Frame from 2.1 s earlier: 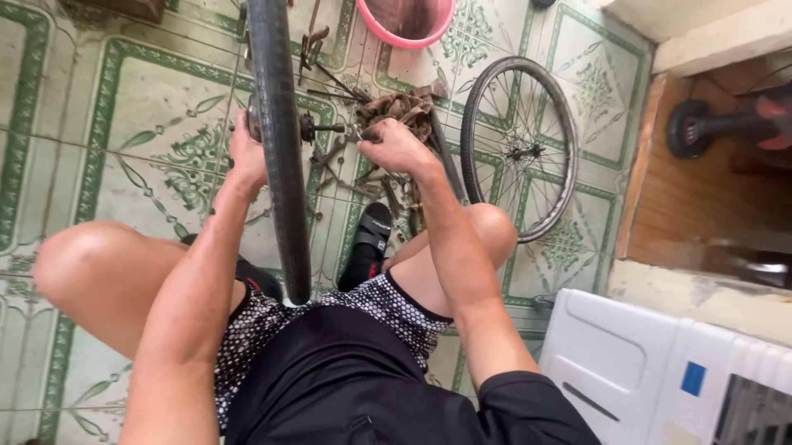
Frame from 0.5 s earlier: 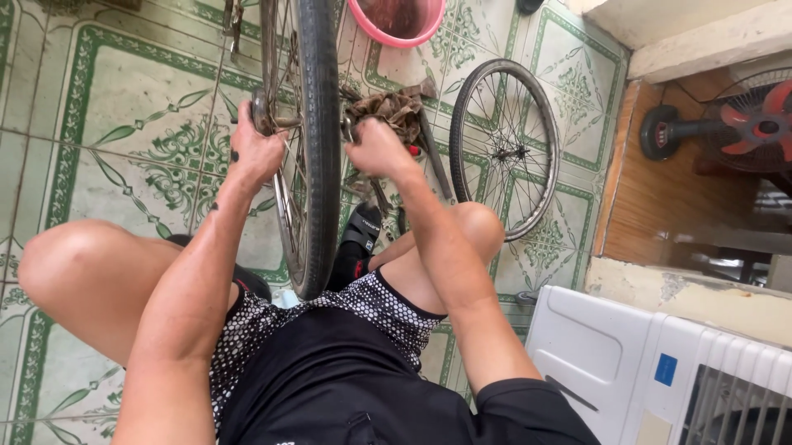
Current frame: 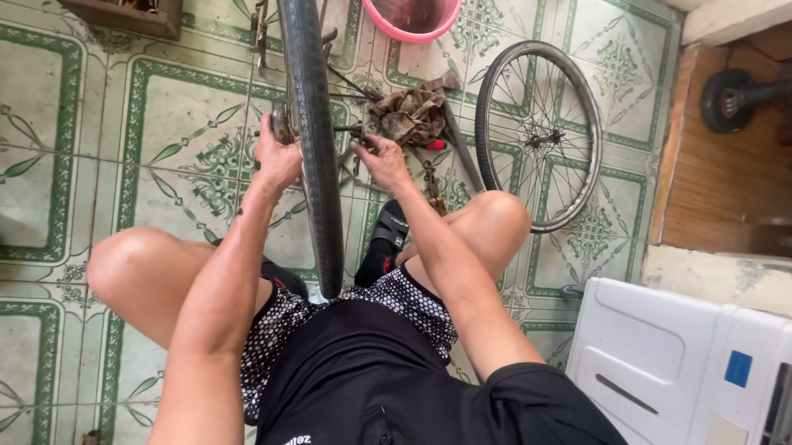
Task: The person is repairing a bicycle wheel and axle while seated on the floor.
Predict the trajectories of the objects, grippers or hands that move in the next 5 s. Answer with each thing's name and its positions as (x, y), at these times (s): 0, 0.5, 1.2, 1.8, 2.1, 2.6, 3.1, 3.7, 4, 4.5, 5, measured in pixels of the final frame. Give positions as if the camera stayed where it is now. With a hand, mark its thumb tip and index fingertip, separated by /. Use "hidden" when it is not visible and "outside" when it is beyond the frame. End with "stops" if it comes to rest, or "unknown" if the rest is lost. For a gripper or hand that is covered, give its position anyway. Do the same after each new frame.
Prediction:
bicycle wheel with grey tire and drum hub: (309, 126) (307, 129) (310, 126) (319, 129) (322, 129) (320, 130) (309, 131) (302, 131) (325, 129) (336, 128) (334, 128)
metal combination wrench: (374, 148) (377, 126) (403, 153) (401, 141) (396, 128) (383, 159) (375, 140) (387, 152) (410, 151) (408, 139) (400, 163)
left hand: (316, 135)/(283, 111) (318, 134)/(292, 119) (320, 129)/(297, 117) (315, 135)/(292, 112) (308, 138)/(294, 117) (318, 138)/(294, 116) (323, 139)/(294, 118) (308, 137)/(289, 114) (313, 137)/(297, 118) (315, 138)/(294, 111) (316, 138)/(297, 111)
right hand: (351, 146)/(353, 141) (361, 122)/(355, 108) (390, 140)/(395, 143) (381, 133)/(387, 127) (376, 127)/(385, 130) (366, 155)/(371, 144) (352, 141)/(352, 127) (374, 148)/(385, 134) (394, 142)/(404, 141) (387, 136)/(393, 128) (378, 148)/(383, 161)

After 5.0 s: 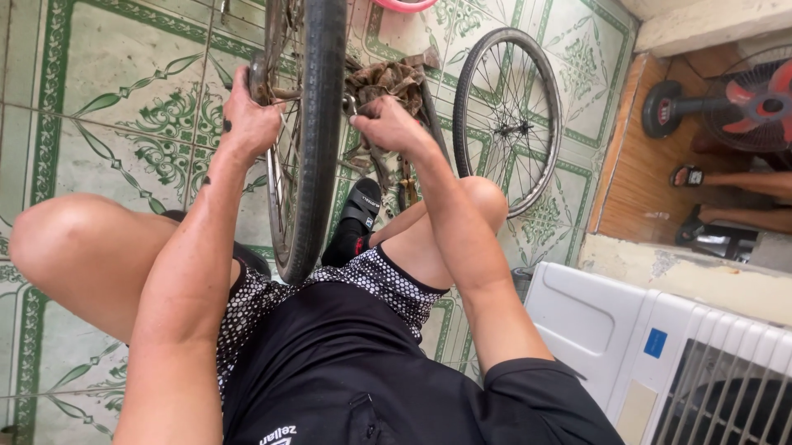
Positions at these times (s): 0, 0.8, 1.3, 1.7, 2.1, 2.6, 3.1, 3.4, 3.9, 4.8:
bicycle wheel with grey tire and drum hub: (304, 94) (271, 99) (264, 101) (292, 96) (300, 97) (295, 98) (277, 91) (258, 96) (257, 91) (288, 97)
metal combination wrench: (375, 138) (353, 121) (369, 150) (383, 122) (380, 109) (368, 117) (353, 126) (345, 112) (346, 100) (377, 117)
left hand: (283, 103)/(261, 70) (279, 107)/(265, 92) (250, 85)/(254, 86) (275, 104)/(255, 73) (280, 106)/(261, 77) (288, 104)/(259, 75) (294, 96)/(261, 77) (262, 102)/(258, 107) (266, 90)/(266, 85) (279, 106)/(257, 80)
right hand: (353, 121)/(356, 135) (326, 119)/(330, 113) (347, 127)/(354, 123) (365, 112)/(371, 101) (359, 105)/(371, 110) (361, 107)/(360, 95) (337, 120)/(342, 110) (323, 107)/(323, 101) (322, 98)/(323, 85) (355, 109)/(362, 104)

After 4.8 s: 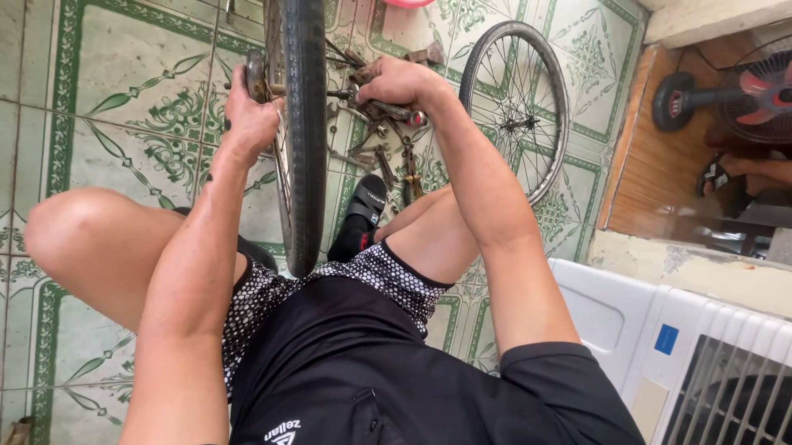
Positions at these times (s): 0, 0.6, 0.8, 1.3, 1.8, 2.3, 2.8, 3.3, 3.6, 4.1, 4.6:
bicycle wheel with grey tire and drum hub: (295, 89) (294, 90) (297, 89) (282, 85) (282, 88) (294, 87) (300, 90) (299, 91) (296, 89) (281, 81) (266, 87)
metal combination wrench: (384, 109) (377, 106) (372, 138) (350, 111) (355, 102) (372, 132) (382, 125) (378, 99) (361, 121) (346, 109) (361, 142)
left hand: (286, 99)/(264, 72) (295, 94)/(261, 64) (294, 99)/(266, 70) (299, 90)/(267, 75) (298, 92)/(267, 73) (280, 98)/(256, 71) (283, 97)/(255, 62) (282, 100)/(258, 67) (283, 100)/(262, 71) (297, 90)/(263, 68) (243, 71)/(252, 60)
right hand: (361, 100)/(368, 95) (355, 102)/(362, 105) (349, 122)/(361, 124) (332, 109)/(329, 110) (329, 101)/(329, 88) (362, 106)/(365, 116) (364, 111)/(367, 106) (351, 96)/(359, 102) (344, 115)/(353, 117) (328, 96)/(339, 91) (349, 120)/(348, 126)

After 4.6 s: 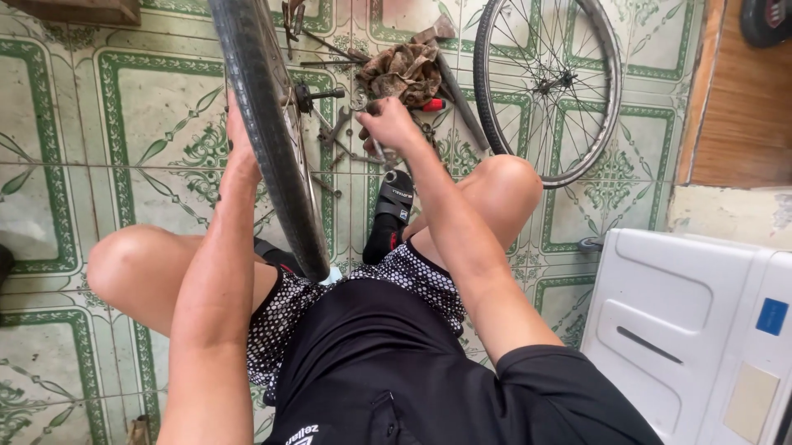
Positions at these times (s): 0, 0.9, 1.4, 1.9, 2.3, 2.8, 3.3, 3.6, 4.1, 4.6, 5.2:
bicycle wheel with grey tire and drum hub: (272, 101) (300, 96) (300, 95) (310, 103) (281, 99) (265, 102) (268, 99) (270, 103) (274, 103) (283, 101) (293, 99)
metal combination wrench: (376, 136) (389, 90) (379, 76) (373, 127) (357, 120) (357, 120) (354, 111) (360, 97) (365, 95) (387, 114) (381, 117)
left hand: (247, 91)/(255, 78) (293, 109)/(274, 86) (298, 107)/(272, 83) (296, 110)/(271, 80) (299, 106)/(270, 87) (274, 114)/(263, 116) (276, 110)/(266, 113) (275, 113)/(268, 118) (278, 110)/(273, 135) (291, 101)/(263, 90) (285, 114)/(261, 89)
right hand: (359, 116)/(362, 121) (373, 89)/(377, 89) (365, 81)/(372, 87) (365, 131)/(370, 125) (347, 115)/(352, 99) (348, 117)/(353, 106) (344, 107)/(348, 91) (344, 94)/(341, 75) (348, 88)/(348, 75) (366, 104)/(372, 98) (352, 108)/(366, 98)

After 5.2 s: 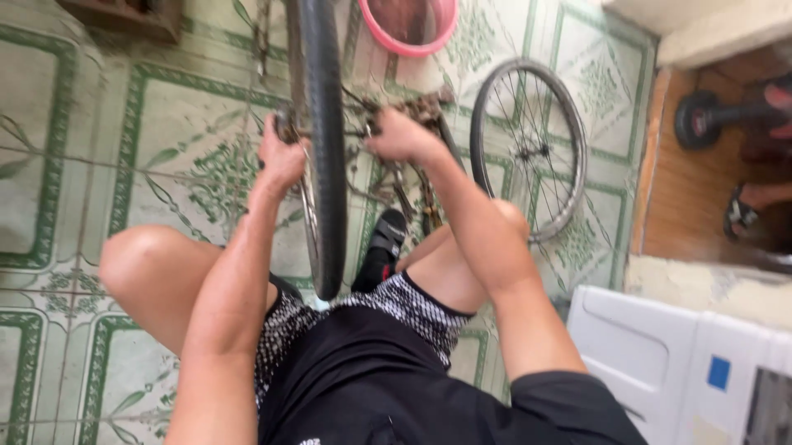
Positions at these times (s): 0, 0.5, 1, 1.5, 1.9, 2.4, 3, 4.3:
bicycle wheel with grey tire and drum hub: (316, 130) (314, 134) (313, 132) (317, 132) (307, 133) (296, 129) (285, 134) (291, 138)
metal combination wrench: (392, 155) (373, 154) (374, 137) (390, 172) (400, 165) (402, 171) (373, 162) (378, 131)
left hand: (306, 141)/(288, 117) (323, 138)/(295, 119) (325, 133)/(299, 119) (323, 131)/(300, 121) (315, 131)/(296, 119) (297, 137)/(283, 140) (287, 142)/(263, 119) (293, 148)/(289, 153)
right hand: (368, 143)/(381, 137) (352, 151)/(354, 151) (360, 138)/(358, 128) (375, 158)/(377, 161) (390, 152)/(396, 142) (390, 155)/(388, 141) (364, 161)/(365, 151) (369, 126)/(362, 117)

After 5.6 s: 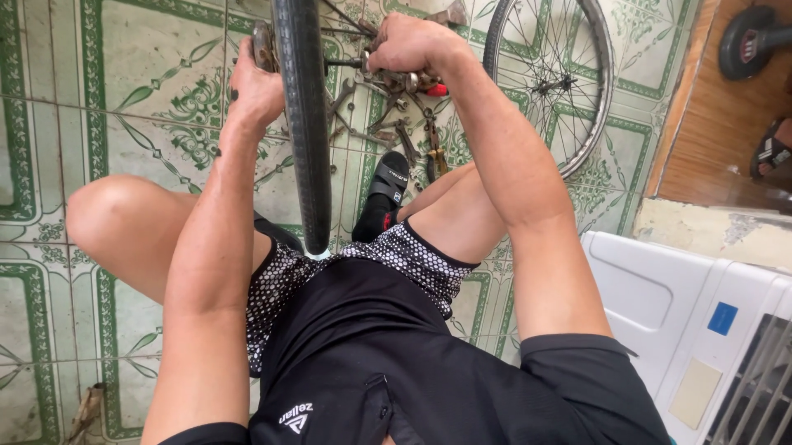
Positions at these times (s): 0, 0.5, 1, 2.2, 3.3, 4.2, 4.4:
bicycle wheel with grey tire and drum hub: (297, 58) (297, 73) (291, 69) (280, 69) (288, 69) (236, 120) (223, 131)
metal combination wrench: (389, 72) (384, 87) (360, 106) (391, 102) (349, 112) (362, 163) (353, 194)
left hand: (310, 60)/(274, 39) (309, 71)/(274, 40) (306, 81)/(273, 48) (275, 89)/(274, 103) (273, 61)/(285, 62) (265, 89)/(249, 68) (265, 91)/(247, 70)
right hand: (374, 68)/(377, 64) (374, 81)/(378, 90) (352, 104)/(363, 84) (380, 82)/(388, 79) (356, 131)/(356, 126) (342, 176)/(347, 166) (338, 202)/(339, 202)

